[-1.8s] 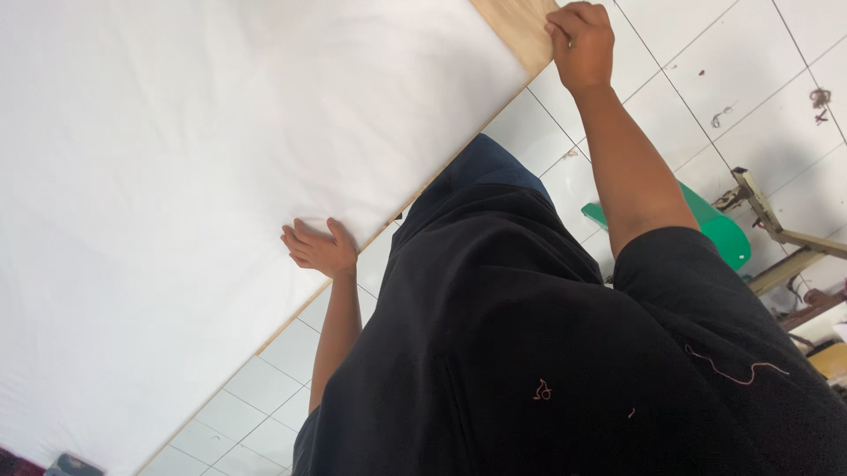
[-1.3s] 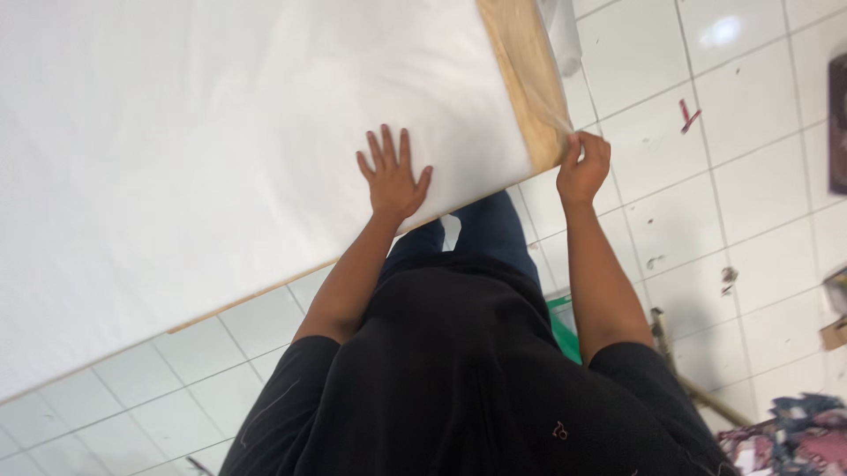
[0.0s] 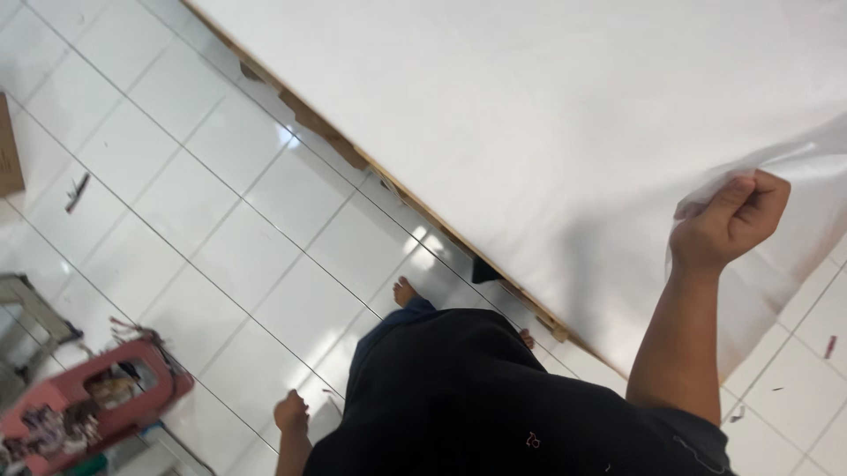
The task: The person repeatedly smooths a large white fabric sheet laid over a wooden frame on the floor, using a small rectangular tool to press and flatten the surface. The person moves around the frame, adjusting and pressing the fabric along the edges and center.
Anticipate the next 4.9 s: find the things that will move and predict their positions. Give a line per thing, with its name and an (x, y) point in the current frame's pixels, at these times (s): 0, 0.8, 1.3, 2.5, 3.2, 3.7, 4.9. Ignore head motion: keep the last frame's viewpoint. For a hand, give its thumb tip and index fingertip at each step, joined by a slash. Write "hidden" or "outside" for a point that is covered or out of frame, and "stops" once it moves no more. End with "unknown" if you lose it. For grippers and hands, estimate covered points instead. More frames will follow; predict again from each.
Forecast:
sheer white fabric sheet: (635, 145) outside outside outside outside outside outside
left hand: (292, 383)/(302, 395) (180, 150)/(187, 155) (53, 94)/(61, 105) outside outside outside outside
right hand: (744, 181)/(726, 193) outside outside outside outside outside outside

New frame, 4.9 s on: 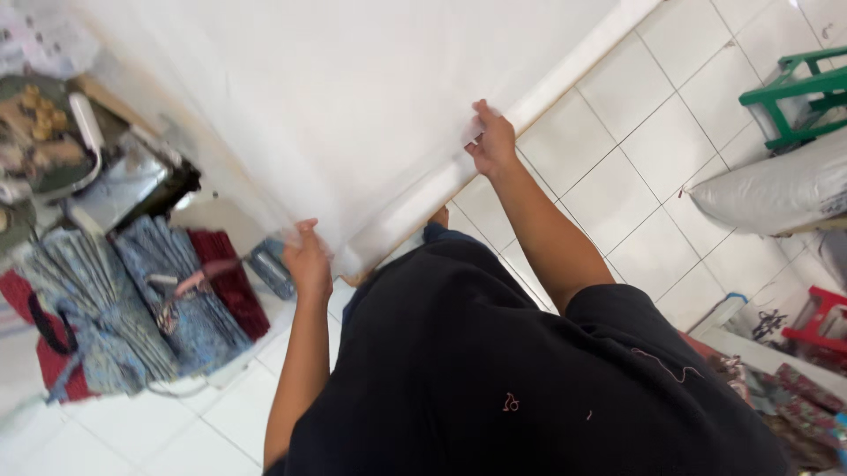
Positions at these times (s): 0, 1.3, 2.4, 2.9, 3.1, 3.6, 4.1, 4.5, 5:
sheer white fabric sheet: (364, 99) (431, 148) (432, 79) (428, 19) (431, 12) (431, 30) (431, 32) (435, 22) (426, 19)
left hand: (305, 221)/(317, 220) (348, 261)/(339, 263) (354, 271)/(348, 264) (356, 273)/(347, 263) (357, 271)/(348, 263) (352, 266)/(346, 261) (351, 266)/(347, 263) (353, 267)/(349, 262) (357, 267)/(354, 262)
right hand: (481, 99)/(475, 104) (533, 90)/(541, 75) (528, 98)/(523, 100) (522, 105)/(519, 109) (528, 103)/(526, 103) (529, 104)/(526, 106) (528, 105)/(525, 104) (524, 108)/(521, 105) (530, 93)/(527, 92)

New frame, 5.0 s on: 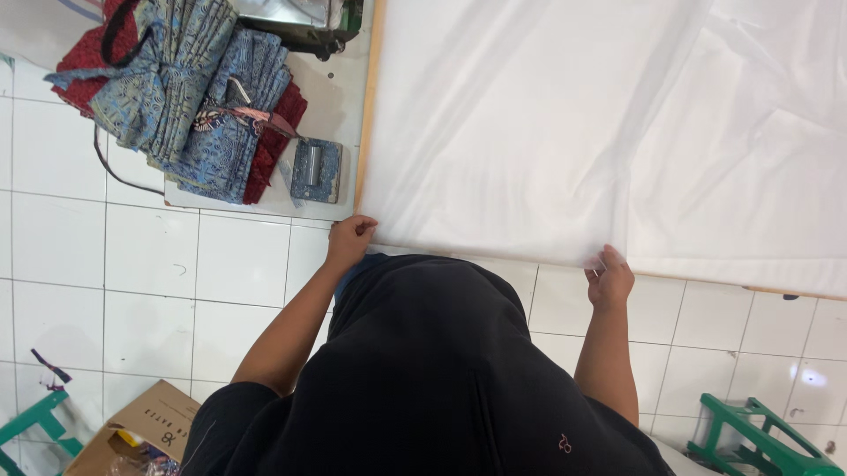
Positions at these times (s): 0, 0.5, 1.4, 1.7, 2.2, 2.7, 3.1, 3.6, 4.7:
sheer white fabric sheet: (602, 132) (608, 142) (568, 175) (570, 170) (604, 143) (642, 121) (606, 150) (610, 148) (603, 110)
blue rectangular metal weight: (316, 169) (316, 169) (316, 169) (316, 169) (316, 169) (321, 170) (318, 160) (396, 176) (405, 181)
left hand: (372, 229)/(374, 223) (375, 232)/(376, 228) (373, 225)/(372, 222) (368, 223)/(361, 219) (365, 225)/(357, 228) (342, 185)/(288, 155) (348, 185)/(288, 154) (423, 197)/(368, 152) (521, 251)/(524, 221)
right hand: (607, 249)/(605, 246) (613, 253)/(610, 250) (609, 252)/(608, 251) (612, 251)/(611, 249) (602, 255)/(601, 262) (601, 251)/(602, 260) (601, 253)/(603, 263) (599, 254)/(600, 263) (573, 331)/(573, 339)

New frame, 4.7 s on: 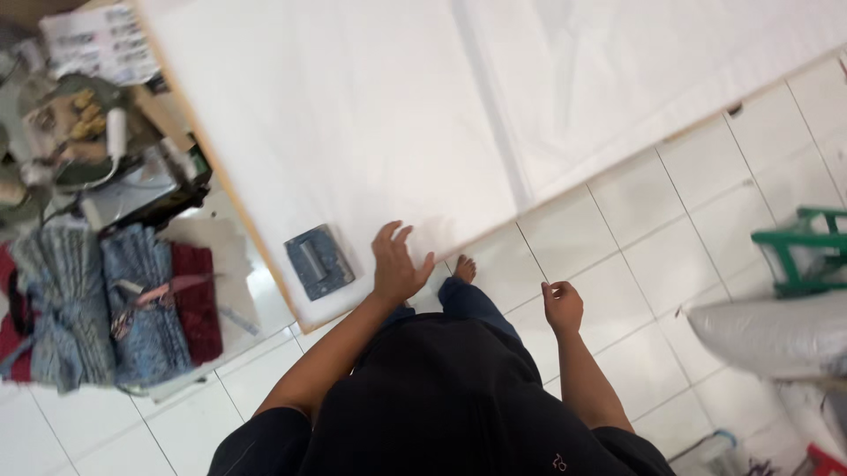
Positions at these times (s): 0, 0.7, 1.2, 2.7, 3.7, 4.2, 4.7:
sheer white fabric sheet: (450, 112) (450, 112) (450, 112) outside outside outside outside
left hand: (430, 257)/(411, 233) (729, 188)/(727, 193) (819, 25)/(808, 41) outside outside outside outside
right hand: (543, 285)/(552, 291) (710, 363)/(694, 369) (821, 224)/(810, 229) outside outside outside outside

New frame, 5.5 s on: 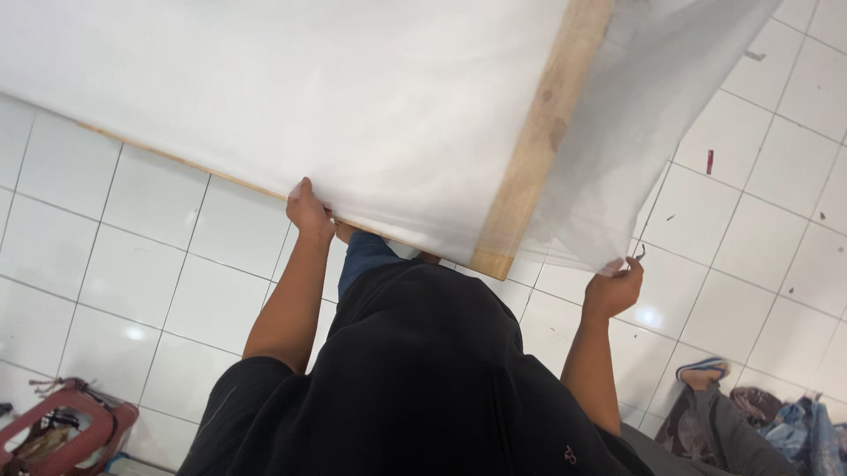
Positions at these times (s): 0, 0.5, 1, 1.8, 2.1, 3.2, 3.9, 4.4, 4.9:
sheer white fabric sheet: (371, 106) (379, 103) (363, 113) (344, 126) (341, 133) (334, 176) (321, 159) (319, 127) (386, 74)
left hand: (305, 180)/(311, 180) (301, 184)/(306, 190) (298, 189)/(307, 197) (300, 191)/(303, 203) (302, 193)/(305, 200) (312, 196)/(315, 203) (304, 199)/(303, 208) (309, 200)/(306, 210) (253, 258)/(260, 270)
right hand: (617, 259)/(626, 260) (623, 278)/(602, 246) (617, 291)/(588, 259) (555, 260)/(563, 256) (548, 271)/(551, 265) (526, 270)/(528, 266) (523, 272)/(529, 275) (428, 223)/(449, 192) (393, 217)/(416, 182)

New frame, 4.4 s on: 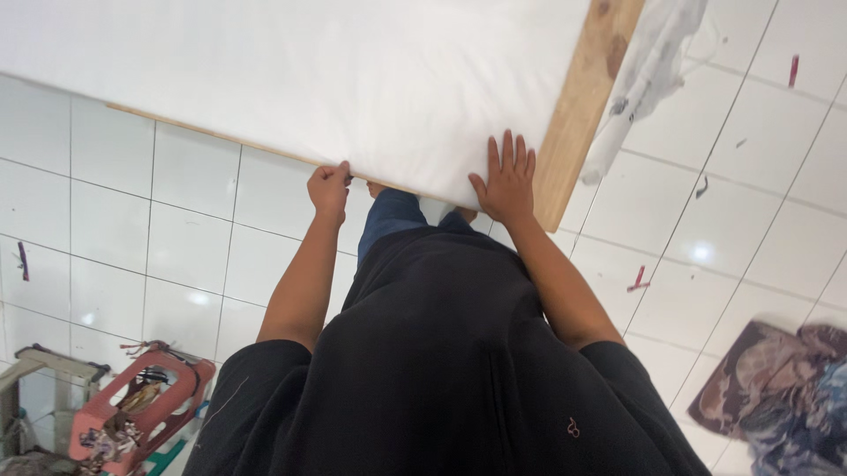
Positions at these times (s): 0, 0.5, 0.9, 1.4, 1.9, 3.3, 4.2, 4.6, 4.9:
sheer white fabric sheet: (344, 79) (410, 9) stops
left hand: (345, 163)/(343, 173) (296, 226)/(305, 237) (220, 263)/(229, 271) (87, 239)/(106, 242) (25, 239)/(44, 251) outside outside outside outside
right hand: (473, 176)/(495, 140) (435, 174)/(457, 133) (240, 146)/(235, 102) (93, 68)/(82, 31) outside outside outside outside outside

